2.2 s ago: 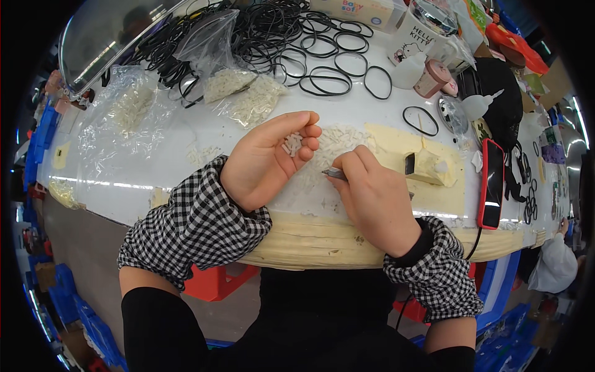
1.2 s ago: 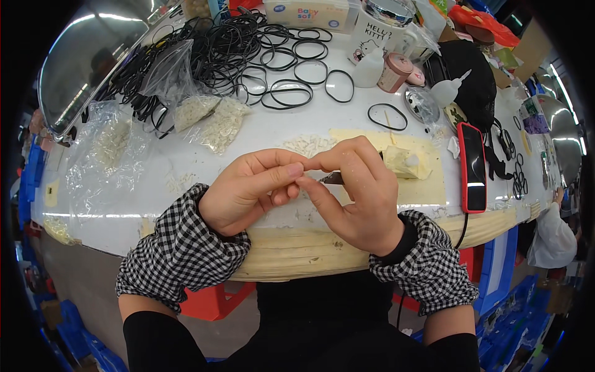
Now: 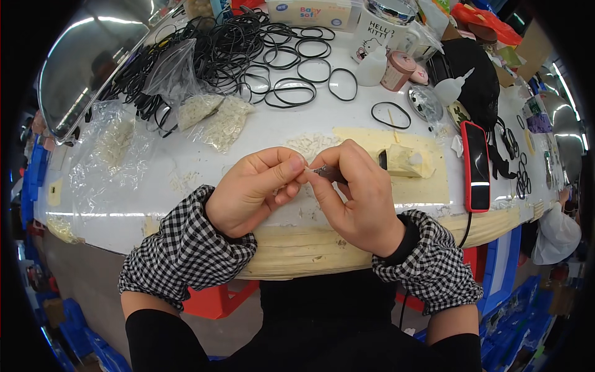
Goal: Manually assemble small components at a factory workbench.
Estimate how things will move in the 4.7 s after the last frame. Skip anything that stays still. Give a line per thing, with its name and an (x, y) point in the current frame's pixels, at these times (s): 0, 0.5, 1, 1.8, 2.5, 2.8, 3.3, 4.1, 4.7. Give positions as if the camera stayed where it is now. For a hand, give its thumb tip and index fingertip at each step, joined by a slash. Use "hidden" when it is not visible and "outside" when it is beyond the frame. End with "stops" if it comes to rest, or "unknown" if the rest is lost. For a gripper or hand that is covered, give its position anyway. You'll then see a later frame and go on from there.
small metal blade: (327, 172) (320, 173) (317, 175) (325, 169) (317, 174) (338, 167) (352, 172) (346, 182) (324, 176)
small white plastic part: (308, 168) (305, 174) (304, 176) (287, 149) hidden hidden hidden hidden hidden
small white plastic part: hidden hidden hidden hidden hidden (312, 161) (311, 158) (311, 165) (308, 177)
left hand: (295, 156)/(305, 169) (295, 157)/(304, 175) (297, 159)/(303, 174) (280, 138)/(291, 152) (277, 137)/(291, 142) (299, 159)/(312, 170) (298, 157)/(311, 169) (296, 156)/(310, 164) (300, 170)/(306, 180)
right hand: (313, 181)/(322, 167) (302, 185)/(324, 178) (302, 187)/(327, 183) (310, 181)/(327, 174) (315, 181)/(321, 171) (322, 168)/(323, 158) (330, 170)/(322, 156) (322, 178)/(309, 152) (303, 192)/(331, 181)

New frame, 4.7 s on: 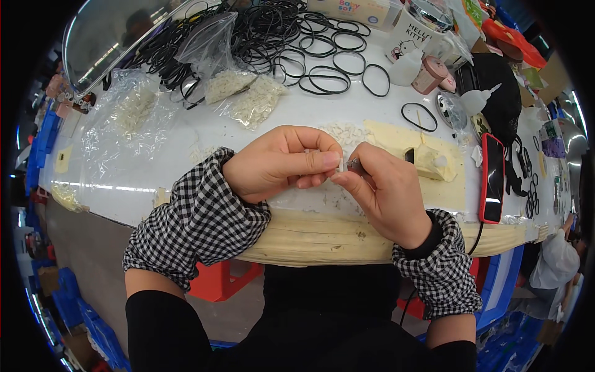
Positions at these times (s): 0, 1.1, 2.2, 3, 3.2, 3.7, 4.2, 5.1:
small metal blade: (355, 166) (353, 170) (353, 161) (381, 172) (376, 162) (354, 162) (350, 166) (339, 167)
small white plastic part: hidden hidden hidden (349, 157) (341, 149) (340, 161) (340, 164) (297, 121)
left hand: (335, 156)/(338, 168) (335, 163)/(334, 171) (326, 134)/(329, 150) (335, 149)/(346, 160) (333, 145)/(343, 156) (332, 152)/(335, 163) (333, 156)/(336, 166) (292, 111)/(298, 121)
right hand: (333, 180)/(360, 172) (332, 184)/(358, 178) (345, 167)/(352, 157) (357, 167)/(349, 145) (350, 167)/(354, 149) (336, 172)/(358, 166) (334, 177)/(355, 172) (335, 177)/(345, 167)

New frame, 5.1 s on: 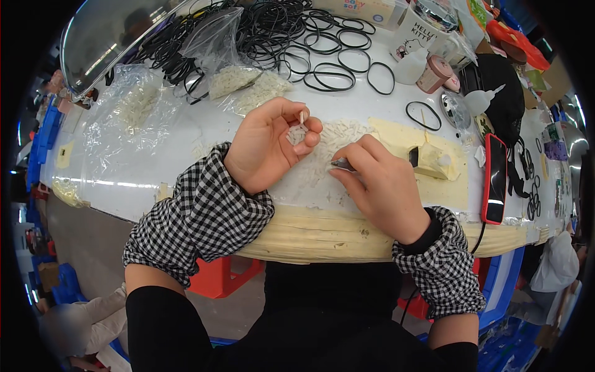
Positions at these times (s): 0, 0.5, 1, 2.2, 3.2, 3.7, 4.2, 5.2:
small metal blade: (343, 164) (369, 157) (373, 167) (363, 155) (355, 162) (356, 157) (370, 155) (398, 208)
handful of small white plastic parts: (297, 134) hidden hidden hidden hidden (298, 136) (300, 139) (305, 146)
small white plastic part: hidden hidden (347, 151) (345, 155) (343, 160) (314, 122) hidden hidden
small white plastic part: hidden hidden hidden hidden hidden hidden (351, 148) (336, 131)
left hand: (297, 107)/(303, 117) (334, 139)/(343, 156) (337, 139)/(347, 151) (338, 136)/(343, 159) (338, 141)/(346, 160) (311, 106)/(323, 111) (339, 141)/(346, 155) (328, 122)/(335, 134)
right hand: (339, 174)/(349, 164) (352, 157)/(356, 145) (356, 159)/(352, 138) (336, 172)/(361, 162) (335, 173)/(360, 166) (351, 163)/(360, 156) (361, 156)/(364, 144) unknown

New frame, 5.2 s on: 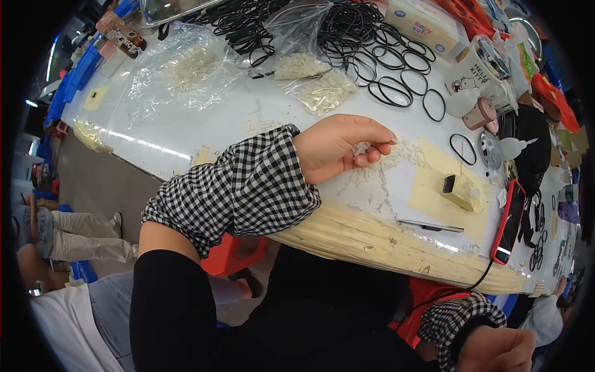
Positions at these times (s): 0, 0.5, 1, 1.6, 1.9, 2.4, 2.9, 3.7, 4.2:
small metal blade: (430, 226) (430, 226) (430, 226) (430, 226) (430, 226) (430, 226) (411, 223) (414, 169) (414, 156)
small white plastic part: (393, 142) (393, 143) (393, 144) (388, 144) (390, 144) (389, 144) (394, 152) (397, 155) (395, 141)
left hand: (388, 132)/(391, 144) (387, 133)/(389, 145) (388, 133)/(390, 146) (383, 135)/(384, 145) (385, 134)/(387, 144) (386, 135)/(387, 145) (388, 142)/(394, 154) (393, 152)/(396, 162) (389, 134)/(387, 155)

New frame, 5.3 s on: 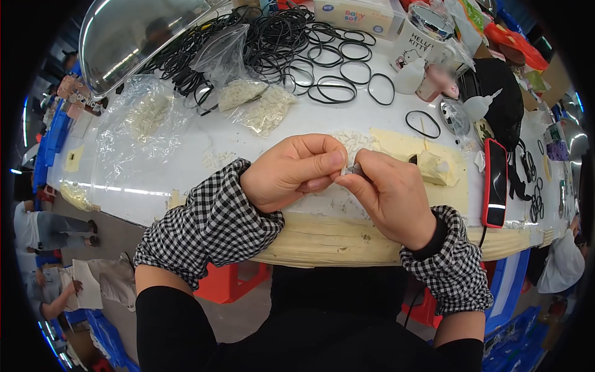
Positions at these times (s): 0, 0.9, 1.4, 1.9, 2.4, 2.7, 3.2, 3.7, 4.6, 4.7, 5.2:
small metal blade: (355, 169) (373, 155) (344, 169) (381, 160) (360, 162) (358, 162) (356, 164) (366, 154) (355, 165) (355, 166) (367, 149)
handful of small white plastic parts: hidden (303, 148) (294, 138) hidden hidden hidden hidden hidden hidden hidden (308, 153)
small white plastic part: hidden hidden hidden (345, 154) (343, 159) (342, 161) (342, 162) (339, 158) (343, 164) (343, 164) (327, 137)
right hand: (338, 181)/(365, 178) (350, 165)/(369, 163) (344, 177)/(347, 167) (348, 163)/(361, 158) (339, 170)/(364, 168) (338, 172)/(363, 171) (339, 174)/(362, 174) (341, 171)/(370, 167) (336, 177)/(364, 176) (336, 177)/(364, 176) (346, 167)/(367, 163)

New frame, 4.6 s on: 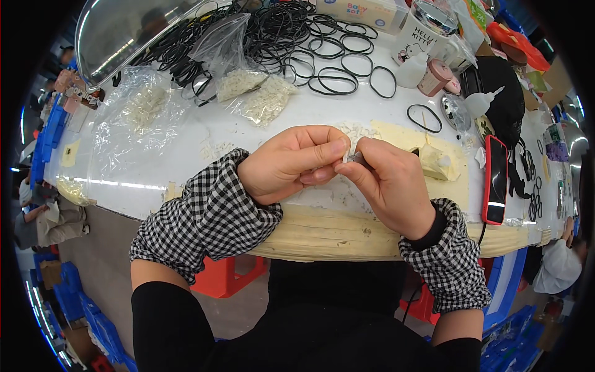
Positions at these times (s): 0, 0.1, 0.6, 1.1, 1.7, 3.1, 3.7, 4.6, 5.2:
small metal blade: (357, 158) (357, 158) (369, 142) (348, 153) (380, 151) (353, 151) (351, 155) (360, 142) (390, 154)
small white plastic part: (346, 156) (346, 156) (329, 128) hidden hidden hidden hidden hidden hidden
left hand: (340, 141)/(343, 159) (341, 140)/(339, 159) (319, 120)/(324, 134) (318, 113)/(325, 126) (334, 132)/(345, 148) (334, 130)/(338, 150) (334, 125)/(338, 150) (322, 119)/(336, 133) (337, 134)/(353, 156)
right hand: (338, 170)/(366, 169) (338, 170)/(366, 169) (348, 159)/(369, 156) (347, 160)/(354, 151) (356, 150)/(354, 136) (333, 162)/(360, 160) (334, 165)/(360, 165) (354, 152)/(362, 143) (354, 152)/(363, 142)

